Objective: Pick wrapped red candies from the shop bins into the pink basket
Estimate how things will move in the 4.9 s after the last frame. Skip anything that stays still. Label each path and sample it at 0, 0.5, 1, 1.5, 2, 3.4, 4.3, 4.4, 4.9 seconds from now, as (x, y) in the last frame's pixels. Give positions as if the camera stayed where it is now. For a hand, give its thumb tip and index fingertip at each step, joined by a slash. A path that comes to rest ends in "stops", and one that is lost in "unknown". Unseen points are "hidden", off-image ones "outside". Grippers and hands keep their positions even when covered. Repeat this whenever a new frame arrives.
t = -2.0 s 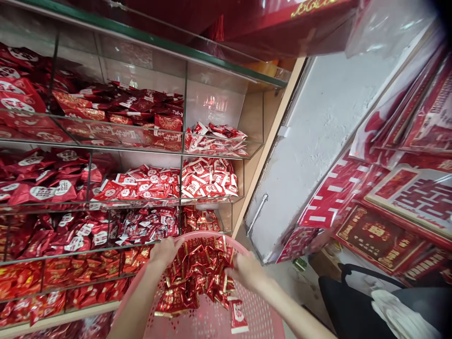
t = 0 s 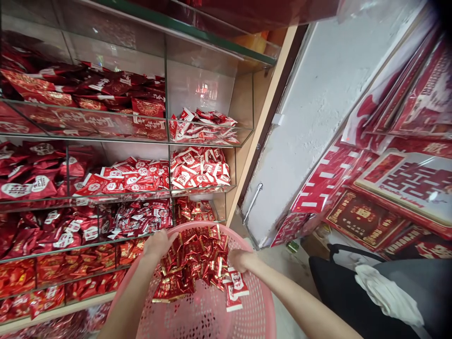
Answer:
red and white candy packet: hidden hidden hidden (209, 159) (212, 164) (231, 274) stops

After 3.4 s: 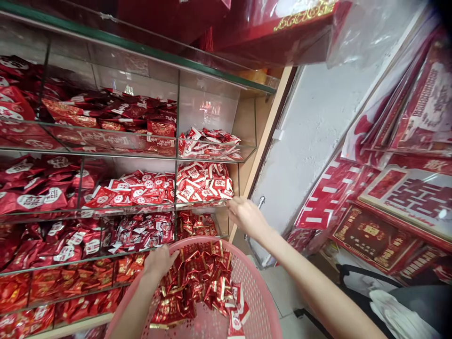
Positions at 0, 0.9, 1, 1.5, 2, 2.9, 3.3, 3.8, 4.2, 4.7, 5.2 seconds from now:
pink plastic basket: (194, 312) (196, 311) (196, 312) (195, 315) (194, 322) (194, 316) (196, 311) (196, 312) (194, 318) (195, 322) (195, 322)
red and white candy packet: hidden (218, 175) (218, 175) (224, 182) (231, 303) (221, 324) (221, 323) (221, 323) (220, 326) stops
red and white candy packet: hidden hidden hidden hidden hidden hidden (207, 191) (208, 192) (216, 234) (231, 311) (233, 313)
right hand: (230, 210)/(230, 212) (220, 190)/(216, 180) (219, 190)/(216, 179) (227, 188)/(221, 175) (237, 316)/(227, 298) (212, 222)/(211, 218) (207, 200)/(203, 190) (211, 199)/(207, 188) (221, 243)/(215, 227) (237, 322)/(229, 303) (239, 268)/(238, 266)

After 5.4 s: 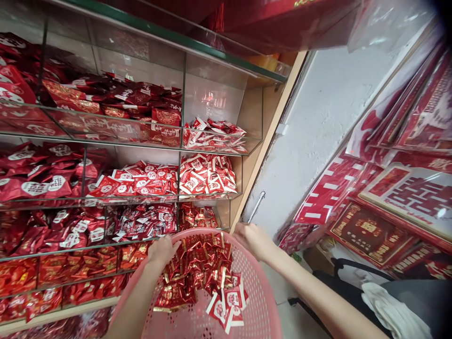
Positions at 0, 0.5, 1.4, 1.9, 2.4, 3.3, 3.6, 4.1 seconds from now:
red and white candy packet: hidden (218, 175) (222, 174) (226, 257) (234, 277) stops
right hand: (237, 232)/(239, 235) (216, 190)/(213, 180) (216, 185)/(217, 175) (232, 265)/(226, 255) (242, 276)/(236, 282) (200, 175)/(199, 177) (197, 175)/(196, 175) (202, 172)/(202, 175)

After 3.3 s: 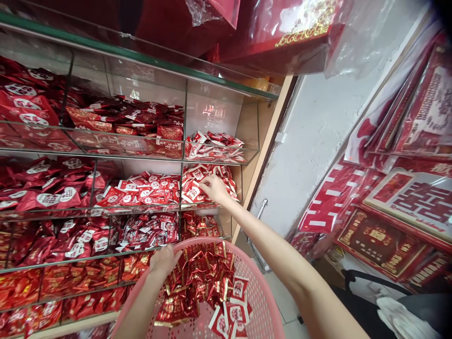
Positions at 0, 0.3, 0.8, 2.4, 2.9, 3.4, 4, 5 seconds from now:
pink plastic basket: (198, 313) (198, 313) (198, 315) (197, 317) (198, 315) (198, 314) (197, 319) (197, 322)
red and white candy packet: (236, 314) (236, 314) (236, 313) (233, 314) (227, 310) stops
red and white candy packet: (201, 186) (200, 184) (205, 181) outside (236, 336) (235, 336) outside outside
red and white candy packet: hidden hidden hidden hidden (228, 195) (229, 196) (220, 236) (237, 334)

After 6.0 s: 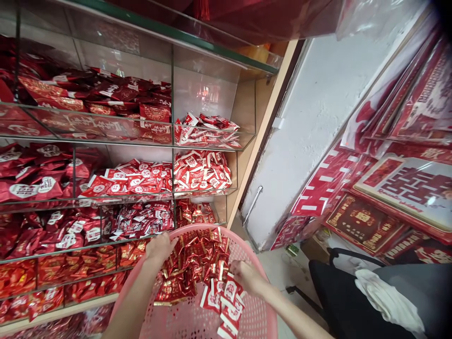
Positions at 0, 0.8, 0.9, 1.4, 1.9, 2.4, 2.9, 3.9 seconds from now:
pink plastic basket: (194, 299) (201, 305) (202, 306) (205, 311) (198, 310) (187, 316) (194, 297) (198, 287)
red and white candy packet: (211, 299) (218, 300) (220, 300) (222, 305) (217, 306) (206, 314) (209, 301) hidden
red and white candy packet: (227, 327) (237, 326) (240, 325) (243, 327) (237, 331) hidden hidden hidden
red and white candy packet: (231, 310) (238, 307) (240, 306) (243, 309) (238, 313) (226, 330) hidden hidden
left hand: (176, 238)/(166, 240) (175, 241)/(164, 242) (175, 240)/(164, 243) (174, 249)/(163, 251) (172, 244)/(162, 246) (165, 246)/(154, 246) (173, 236)/(162, 238) (175, 236)/(161, 241)
right hand: (237, 276)/(231, 276) (246, 260)/(240, 259) (246, 262)/(240, 263) (248, 252)/(245, 254) (243, 274)/(242, 273) (234, 287)/(232, 283) (235, 272)/(234, 276) (216, 177)/(216, 176)

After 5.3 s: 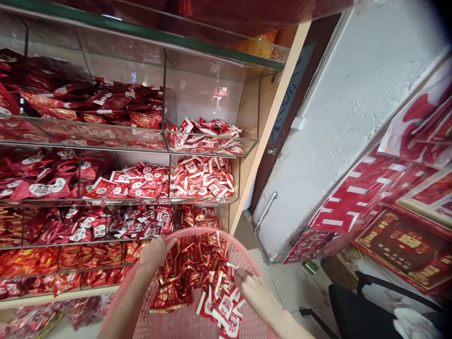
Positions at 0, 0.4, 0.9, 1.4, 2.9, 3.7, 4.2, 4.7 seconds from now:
pink plastic basket: (190, 303) (189, 301) (190, 298) (190, 297) (187, 306) (189, 306) (192, 292) (192, 287)
red and white candy packet: hidden hidden (224, 182) hidden (210, 265) (238, 316) hidden hidden
right hand: (243, 278)/(238, 285) (236, 256)/(238, 257) (227, 185)/(227, 187) unknown

